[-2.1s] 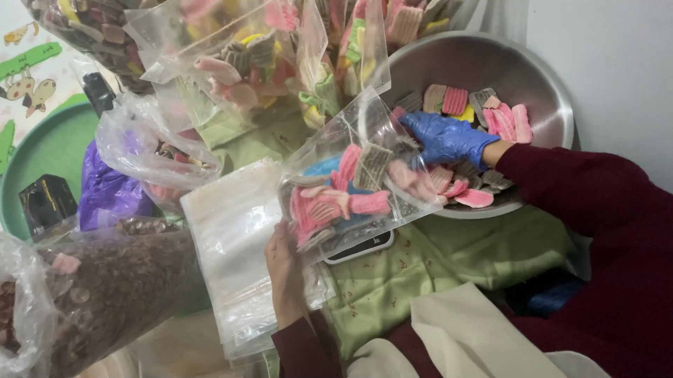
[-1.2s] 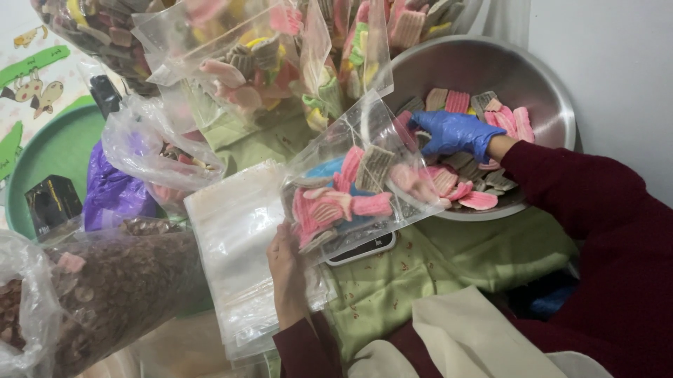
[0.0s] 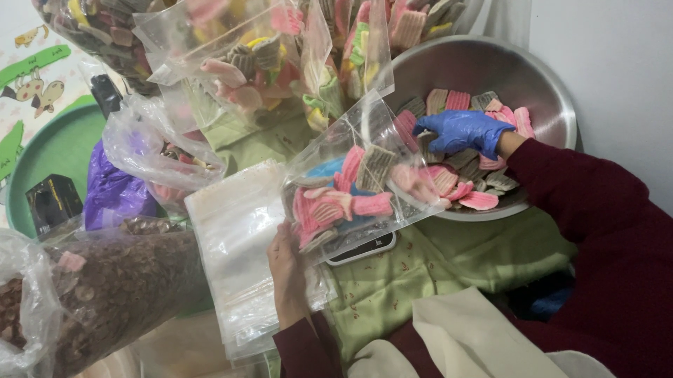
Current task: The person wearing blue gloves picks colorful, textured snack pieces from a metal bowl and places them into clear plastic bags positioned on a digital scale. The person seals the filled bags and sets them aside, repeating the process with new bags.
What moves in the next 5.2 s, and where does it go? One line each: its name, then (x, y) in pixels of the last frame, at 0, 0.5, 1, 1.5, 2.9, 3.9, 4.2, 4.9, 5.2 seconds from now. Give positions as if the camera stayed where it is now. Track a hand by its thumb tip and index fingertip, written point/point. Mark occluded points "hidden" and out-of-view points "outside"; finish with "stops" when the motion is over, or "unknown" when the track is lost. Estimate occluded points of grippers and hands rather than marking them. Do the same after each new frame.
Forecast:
bunch of pink and grey ridged snacks: hidden (425, 130) (440, 107) (410, 149) (369, 171) (347, 178) stops
left hand: (283, 225)/(295, 213) (283, 224)/(297, 213) (285, 222)/(308, 221) (284, 224)/(298, 212) (284, 221)/(298, 209) (299, 224)/(301, 207) (296, 221)/(298, 205) (291, 224)/(307, 213) (287, 223)/(310, 219)
right hand: (431, 152)/(417, 135) (426, 139)/(412, 114) (441, 114)/(425, 83) (416, 165)/(397, 122) (413, 183)/(383, 163) (378, 184)/(363, 171) (389, 197)/(363, 186) (404, 174)/(380, 173) (450, 139)/(434, 117)

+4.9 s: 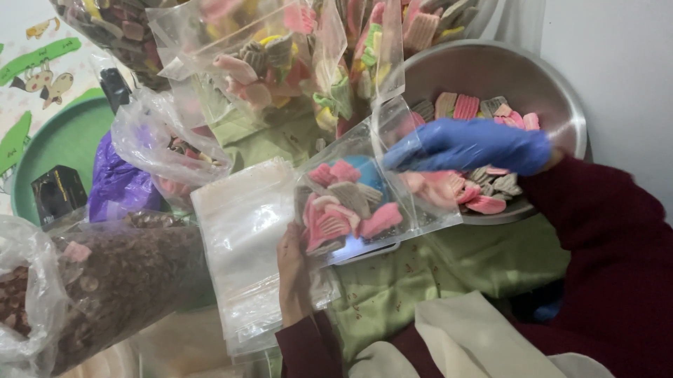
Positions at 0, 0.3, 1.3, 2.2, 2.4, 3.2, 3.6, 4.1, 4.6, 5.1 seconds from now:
right hand: (414, 175)/(390, 173) (460, 142)/(444, 120) (451, 179)/(428, 136) (447, 178)/(419, 130) (446, 174)/(419, 129) (447, 176)/(420, 132) (440, 172)/(418, 132) (443, 171)/(419, 128) (448, 176)/(426, 136) (451, 181)/(437, 149)

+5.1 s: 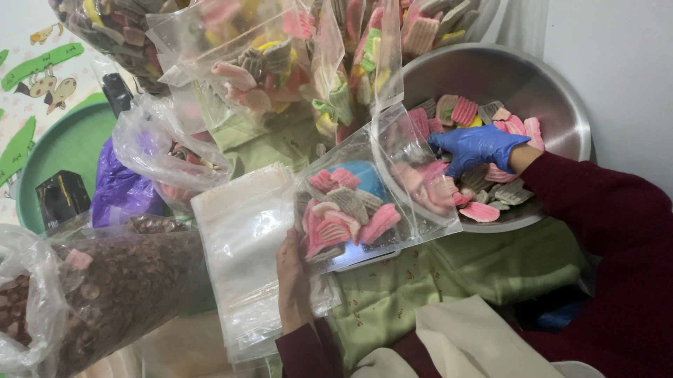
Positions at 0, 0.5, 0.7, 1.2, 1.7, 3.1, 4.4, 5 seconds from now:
long grey ridged snack piece: hidden hidden hidden hidden hidden (432, 143) (439, 145) (447, 147)
pale pink snack piece: hidden hidden hidden hidden hidden (420, 166) (413, 169) (412, 184)
right hand: (453, 185)/(438, 152) (444, 172)/(428, 149) (446, 169)/(427, 148) (446, 168)/(426, 147) (446, 168)/(424, 146) (430, 164)/(415, 136) (421, 161)/(423, 124) (450, 143)/(440, 129)

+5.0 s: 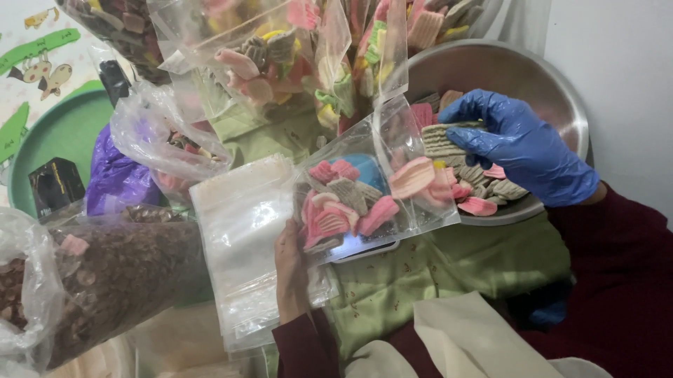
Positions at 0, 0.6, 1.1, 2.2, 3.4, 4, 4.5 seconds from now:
long grey ridged snack piece: (448, 139) (437, 145) (432, 154) (392, 172) (364, 158) (346, 165) (334, 175)
pale pink snack piece: (411, 177) (401, 173) (404, 180) (365, 174) hidden hidden hidden
left hand: (293, 218)/(315, 216) (293, 219)/(316, 216) (293, 218)/(316, 215) (295, 217)/(311, 209) (292, 217)/(311, 211) (296, 217)/(312, 207) (310, 224)/(299, 205)
right hand: (451, 134)/(442, 121) (442, 146)/(424, 128) (442, 142)/(424, 134) (419, 176)/(402, 160) (393, 163)/(383, 132) (392, 186)/(365, 176) (397, 201)/(360, 174)

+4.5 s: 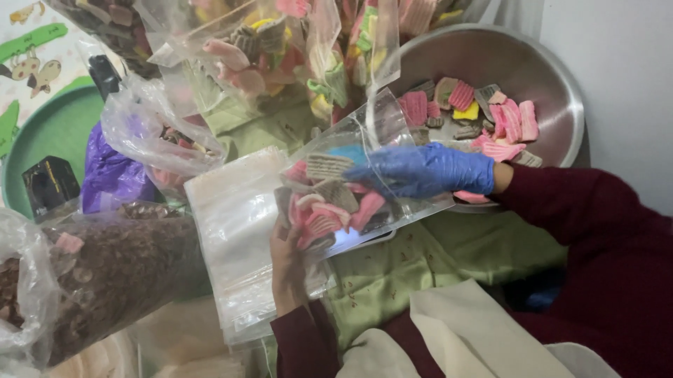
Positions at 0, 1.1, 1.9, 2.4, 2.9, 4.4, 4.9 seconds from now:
clear plastic bag of snacks: (360, 181) (338, 276) (333, 261) (341, 272) (337, 273) (330, 290) (311, 291)
long grey ridged snack piece: (329, 167) (342, 284) (339, 264) hidden hidden hidden (300, 289)
left hand: (307, 217)/(295, 198) (333, 277)/(302, 227) (356, 230)/(349, 220) (365, 238)/(360, 239) (360, 236)/(358, 234) (330, 263)/(347, 262) (305, 277)/(299, 262)
right hand: (392, 192)/(355, 166) (382, 261)/(376, 254) (361, 256)/(356, 237) (368, 252)/(357, 245) (365, 246)/(361, 244) (369, 275)/(363, 265) (365, 282)/(360, 278)

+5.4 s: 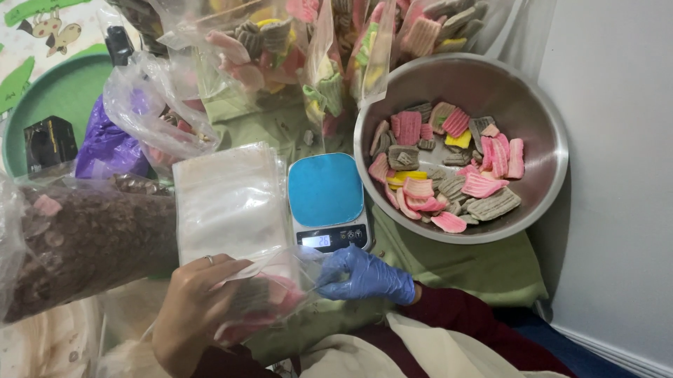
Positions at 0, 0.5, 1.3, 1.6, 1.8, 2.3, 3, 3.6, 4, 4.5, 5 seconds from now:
clear plastic bag of snacks: (265, 291) (265, 291) (276, 296) (270, 292) (267, 288) (268, 291) (268, 293) (273, 293) (269, 296) (278, 292) (282, 293)
left hand: (244, 277)/(254, 272) (261, 285)/(262, 271) (296, 266)/(294, 272) (293, 265)/(290, 268) (283, 259)/(282, 259) (288, 262)/(284, 268) (290, 267)/(287, 273) (298, 290)/(289, 272) (295, 272)/(292, 270) (306, 265)/(306, 265) (321, 269)/(314, 270)
right hand: (316, 292)/(315, 294) (314, 281)/(327, 293) (313, 288)/(302, 274) (322, 301)/(321, 300) (317, 303)/(318, 295) (321, 295)/(322, 296) (319, 298)/(325, 303) (325, 303)/(322, 303) (315, 302)/(308, 285) (316, 290)/(311, 283) (316, 283)/(320, 284)

